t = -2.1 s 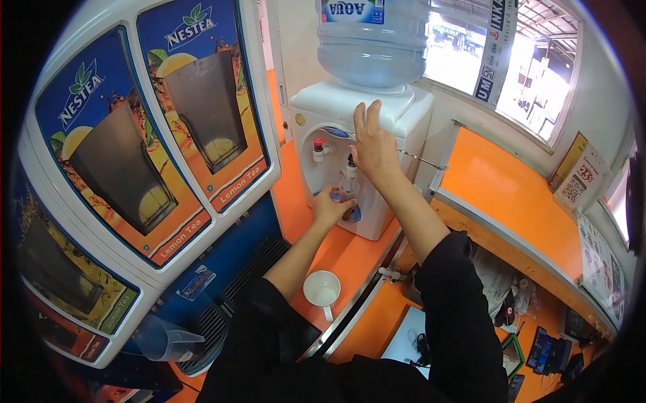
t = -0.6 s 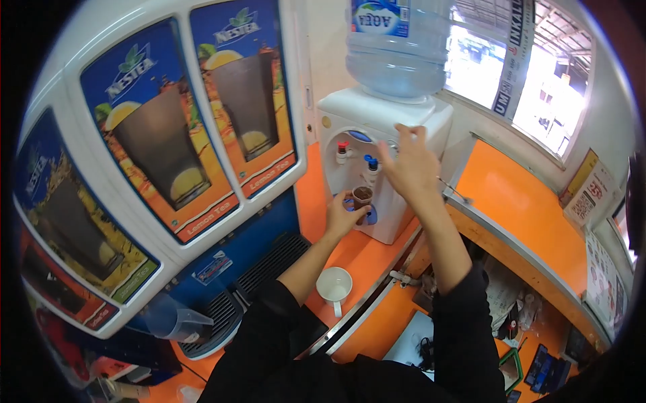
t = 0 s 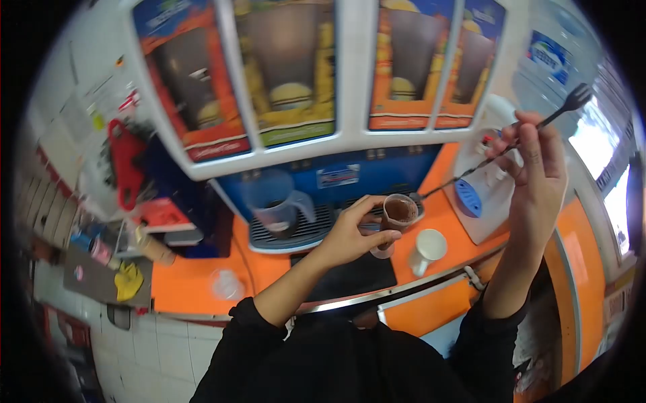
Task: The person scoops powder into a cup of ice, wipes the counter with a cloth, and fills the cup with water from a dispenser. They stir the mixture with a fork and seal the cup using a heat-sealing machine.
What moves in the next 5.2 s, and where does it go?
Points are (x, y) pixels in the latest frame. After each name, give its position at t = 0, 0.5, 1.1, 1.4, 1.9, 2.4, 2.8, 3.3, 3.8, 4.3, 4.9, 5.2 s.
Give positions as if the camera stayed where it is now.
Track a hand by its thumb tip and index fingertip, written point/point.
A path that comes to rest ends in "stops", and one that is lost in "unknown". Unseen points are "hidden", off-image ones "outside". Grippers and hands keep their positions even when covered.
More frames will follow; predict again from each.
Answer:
clear plastic measuring cylinder: (394, 222) (230, 259) (178, 272) (179, 272) (184, 271) (185, 268) (179, 264) stops
long metal bar spoon with fork end: (502, 153) (216, 217) (156, 231) (159, 234) (171, 228) (175, 218) (161, 234) (165, 222) (165, 228) stops
left hand: (397, 234)/(393, 198) (234, 271)/(226, 236) (181, 283)/(174, 253) (182, 283)/(176, 252) (187, 280)/(180, 251) (186, 277)/(182, 249) (182, 273)/(175, 244) stops
right hand: (530, 123)/(514, 112) (208, 228)/(212, 224) (151, 235)/(156, 232) (153, 237)/(160, 234) (164, 232)/(173, 229) (168, 214)/(175, 215) (152, 233)/(163, 229) (157, 225)/(170, 225) stops

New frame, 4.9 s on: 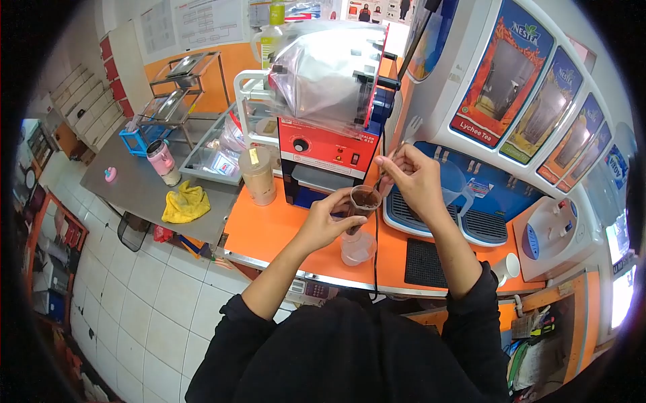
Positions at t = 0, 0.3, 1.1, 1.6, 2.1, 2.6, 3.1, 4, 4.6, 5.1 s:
clear plastic measuring cylinder: (361, 209) (361, 209) (362, 210) (361, 211) (360, 210) (362, 210) (342, 225) (345, 232) (352, 233) (351, 237)
long metal bar spoon with fork end: (388, 166) (385, 168) (382, 172) (382, 174) (382, 172) (388, 165) (413, 177) (415, 197) (412, 204) (411, 214)
left hand: (365, 218)/(361, 187) (366, 219)/(362, 188) (365, 221)/(361, 188) (364, 222)/(360, 190) (364, 220)/(359, 188) (365, 220)/(362, 188) (345, 237)/(345, 211) (337, 238)/(349, 217) (342, 234)/(358, 220) (340, 235)/(356, 222)
right hand: (376, 159)/(388, 167) (375, 162)/(386, 169) (374, 167)/(386, 174) (371, 170)/(383, 175) (370, 170)/(382, 173) (377, 161)/(386, 169) (412, 160)/(420, 170) (411, 188)/(417, 196) (407, 194)/(415, 202) (405, 206)/(413, 212)

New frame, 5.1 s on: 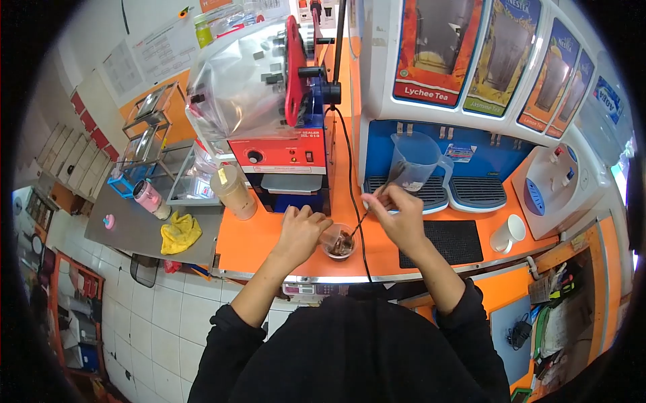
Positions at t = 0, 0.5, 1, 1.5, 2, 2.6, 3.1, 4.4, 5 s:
clear plastic measuring cylinder: (327, 235) (327, 216) (536, 195) (544, 197) (545, 204) (545, 203) (545, 204) (539, 193) (407, 210)
long metal bar spoon with fork end: (376, 201) (457, 186) (592, 167) (549, 172) (553, 177) (553, 178) (552, 182) (565, 170) (449, 164)
blue water dispenser tap lever: hidden hidden hidden (573, 172) (576, 173) (577, 174) hidden (592, 171) hidden
left hand: (316, 235)/(329, 219) (335, 225)/(322, 206) (541, 202)/(536, 180) (550, 196)/(547, 182) (555, 200)/(550, 189) (553, 197)/(550, 190) (553, 196)/(551, 191) (541, 200)/(543, 182) (413, 226)/(407, 190)
right hand: (366, 194)/(378, 198) (467, 170)/(467, 174) (598, 155)/(597, 163) (575, 172)/(594, 151) (575, 170)/(593, 153) (577, 171)/(593, 153) (577, 170)/(594, 154) (566, 164)/(560, 168) (441, 155)/(437, 174)

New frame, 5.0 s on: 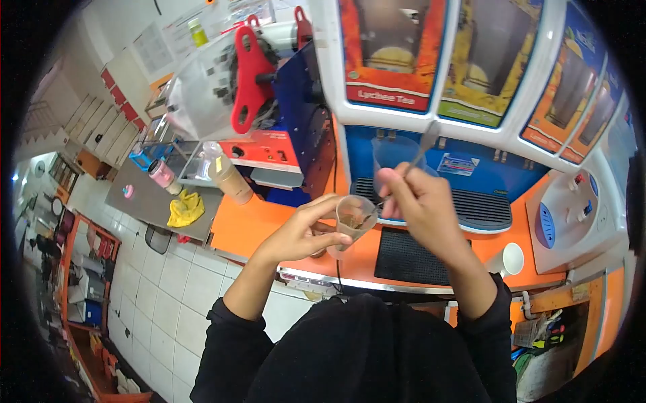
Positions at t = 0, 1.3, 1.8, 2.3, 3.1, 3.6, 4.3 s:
clear plastic measuring cylinder: (351, 224) (283, 208) (281, 207) (284, 210) (285, 225) (291, 227) (283, 221)
long metal bar spoon with fork end: (399, 181) (260, 169) (265, 162) (262, 165) (344, 189) (352, 207) (344, 220)
left hand: (352, 243)/(359, 203) (273, 217)/(287, 182) (272, 216)/(287, 179) (274, 219)/(287, 184) (281, 234)/(288, 209) (285, 234)/(296, 214) (281, 232)/(286, 209)
right hand: (385, 171)/(385, 191) (258, 174)/(270, 177) (266, 147)/(281, 158) (264, 155)/(276, 164) (343, 174)/(347, 180) (350, 195)/(352, 199) (341, 211)/(344, 216)

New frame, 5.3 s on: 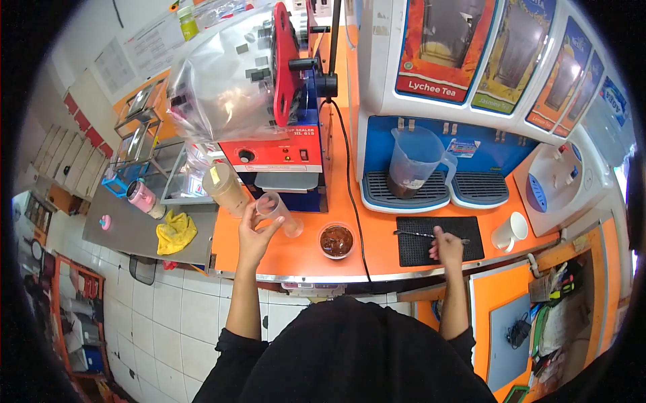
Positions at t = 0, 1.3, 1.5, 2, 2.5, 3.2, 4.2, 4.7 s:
clear plastic measuring cylinder: (277, 213) (224, 217) stops
clear plastic cup with ice: (336, 241) (326, 224) (308, 214) (257, 192) (277, 197) stops
sliding metal cup sealer tray: (287, 181) (284, 180) (281, 196) (281, 223) (280, 225) (283, 225) (290, 182) (289, 184)
metal sealer lever with black grip: (334, 35) (334, 35) (334, 35) (334, 35) (334, 35) hidden outside (357, 29)
left hand: (282, 217)/(267, 197) (273, 188)/(276, 183) (272, 222)/(273, 211) (273, 266)/(273, 251) (273, 261)/(274, 251) (276, 262)/(275, 249) (284, 186)/(279, 184) (284, 190)/(279, 186)
right hand: (435, 224)/(433, 241) (311, 239)/(346, 178) (287, 229)/(331, 165) (243, 203)/(271, 155) (262, 210)/(289, 183) (208, 120)/(210, 33) outside outside

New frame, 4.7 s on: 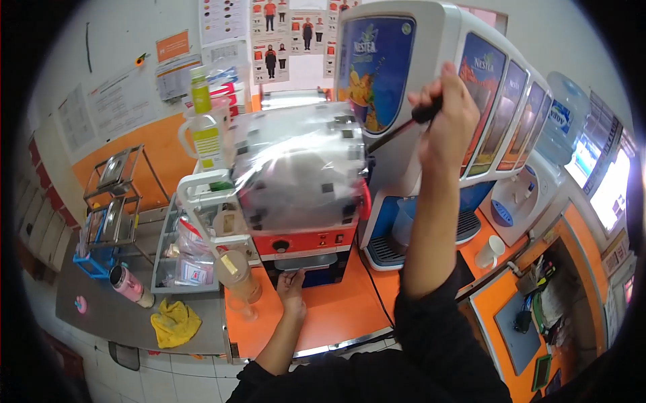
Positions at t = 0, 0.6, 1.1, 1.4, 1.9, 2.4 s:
sliding metal cup sealer tray: (305, 263) (304, 264) (305, 261) (308, 273) (316, 301) (317, 300)
metal sealer lever with black grip: (402, 129) (388, 231) (393, 104) (360, 64) stops
left hand: (301, 269)/(294, 265) (297, 269)/(291, 267) (300, 266)/(297, 263) (302, 289)/(300, 283) (318, 339)/(320, 330) (313, 298)/(304, 283)
right hand: (453, 62)/(429, 86) (439, 294)/(415, 291) (415, 58)/(421, 45) (310, 76)/(317, 24) (306, 225)/(282, 181) (292, 197)/(267, 161)

